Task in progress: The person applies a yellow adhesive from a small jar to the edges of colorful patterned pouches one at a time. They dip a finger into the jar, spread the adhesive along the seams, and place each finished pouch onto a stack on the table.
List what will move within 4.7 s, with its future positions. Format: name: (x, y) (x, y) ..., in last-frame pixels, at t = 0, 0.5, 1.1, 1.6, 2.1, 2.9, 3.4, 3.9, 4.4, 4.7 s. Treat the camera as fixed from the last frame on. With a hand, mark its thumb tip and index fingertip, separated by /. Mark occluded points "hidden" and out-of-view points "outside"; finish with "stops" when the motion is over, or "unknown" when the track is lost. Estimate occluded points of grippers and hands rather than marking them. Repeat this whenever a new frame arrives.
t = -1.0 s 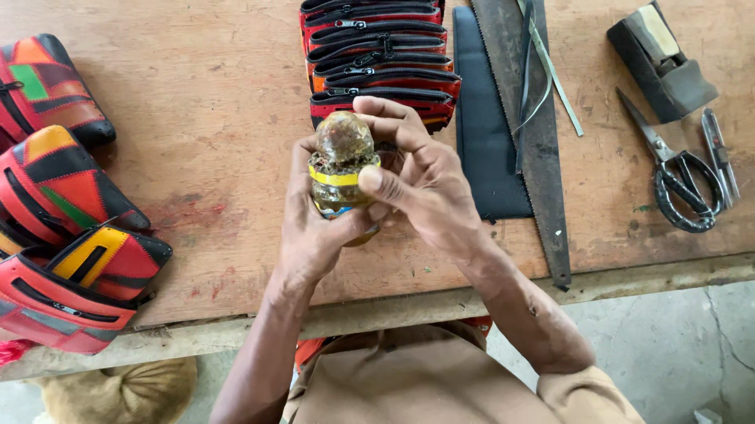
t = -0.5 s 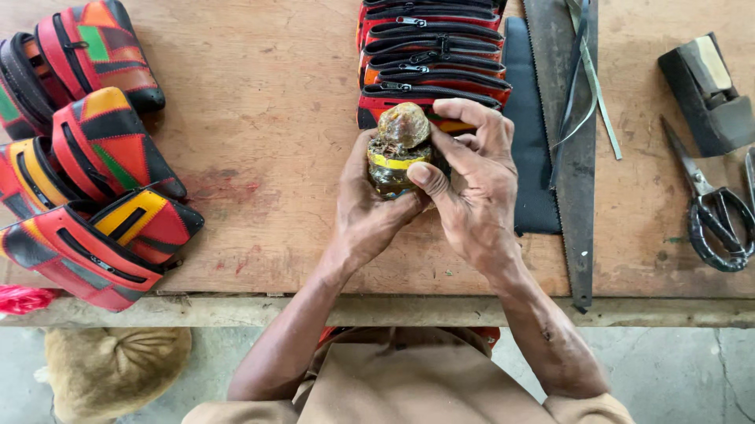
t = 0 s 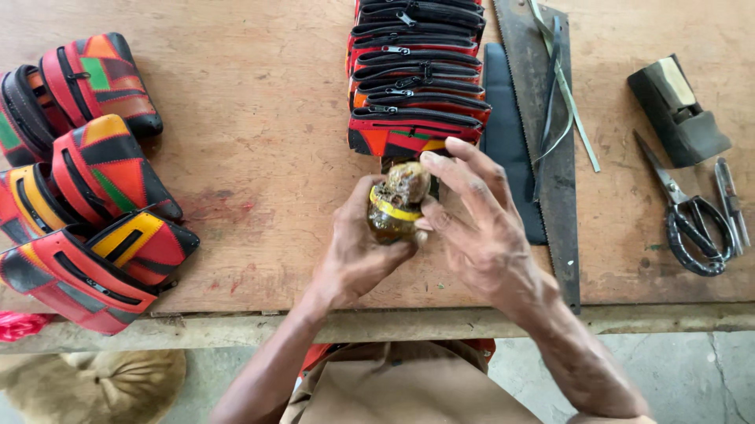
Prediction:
small glue jar with yellow band: (398, 204) (408, 253) (407, 266) (415, 233) (414, 229) (412, 236) (413, 240) (419, 255) (418, 238) (420, 247)
left hand: (419, 237)/(404, 182) (409, 304)/(431, 237) (408, 317)/(442, 242) (411, 268)/(413, 205) (422, 258)/(408, 211) (425, 279)/(434, 218) (442, 287)/(437, 225) (434, 310)/(449, 246) (436, 282)/(438, 231) (428, 294)/(446, 240)
right hand: (426, 217)/(422, 206) (458, 274)/(448, 253) (477, 281)/(457, 274) (430, 276)/(455, 224) (442, 234)/(433, 207) (425, 265)/(411, 227) (432, 269)/(435, 244) (433, 296)/(450, 204) (441, 259)/(455, 220) (444, 296)/(453, 232)

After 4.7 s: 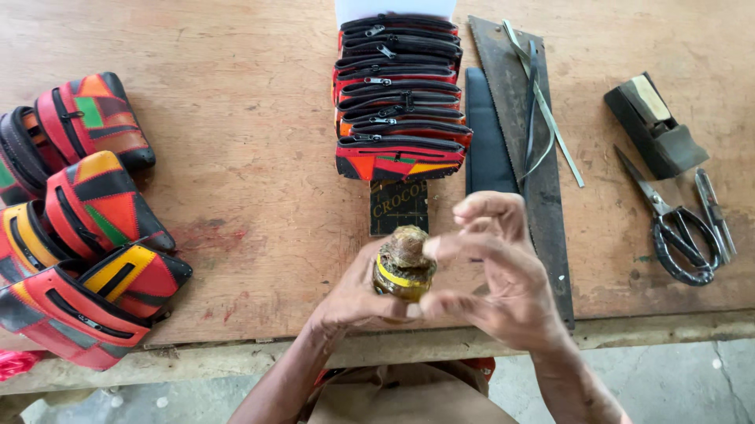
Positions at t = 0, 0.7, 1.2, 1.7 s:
small glue jar with yellow band: (403, 266) (382, 268) (439, 250) (624, 120)
left hand: (413, 311)/(428, 257) (396, 322)/(417, 255) (458, 284)/(431, 193) (499, 252)/(496, 201)
right hand: (423, 313)/(427, 250) (458, 271)/(455, 206) (459, 299)/(485, 231) (577, 122)/(688, 74)

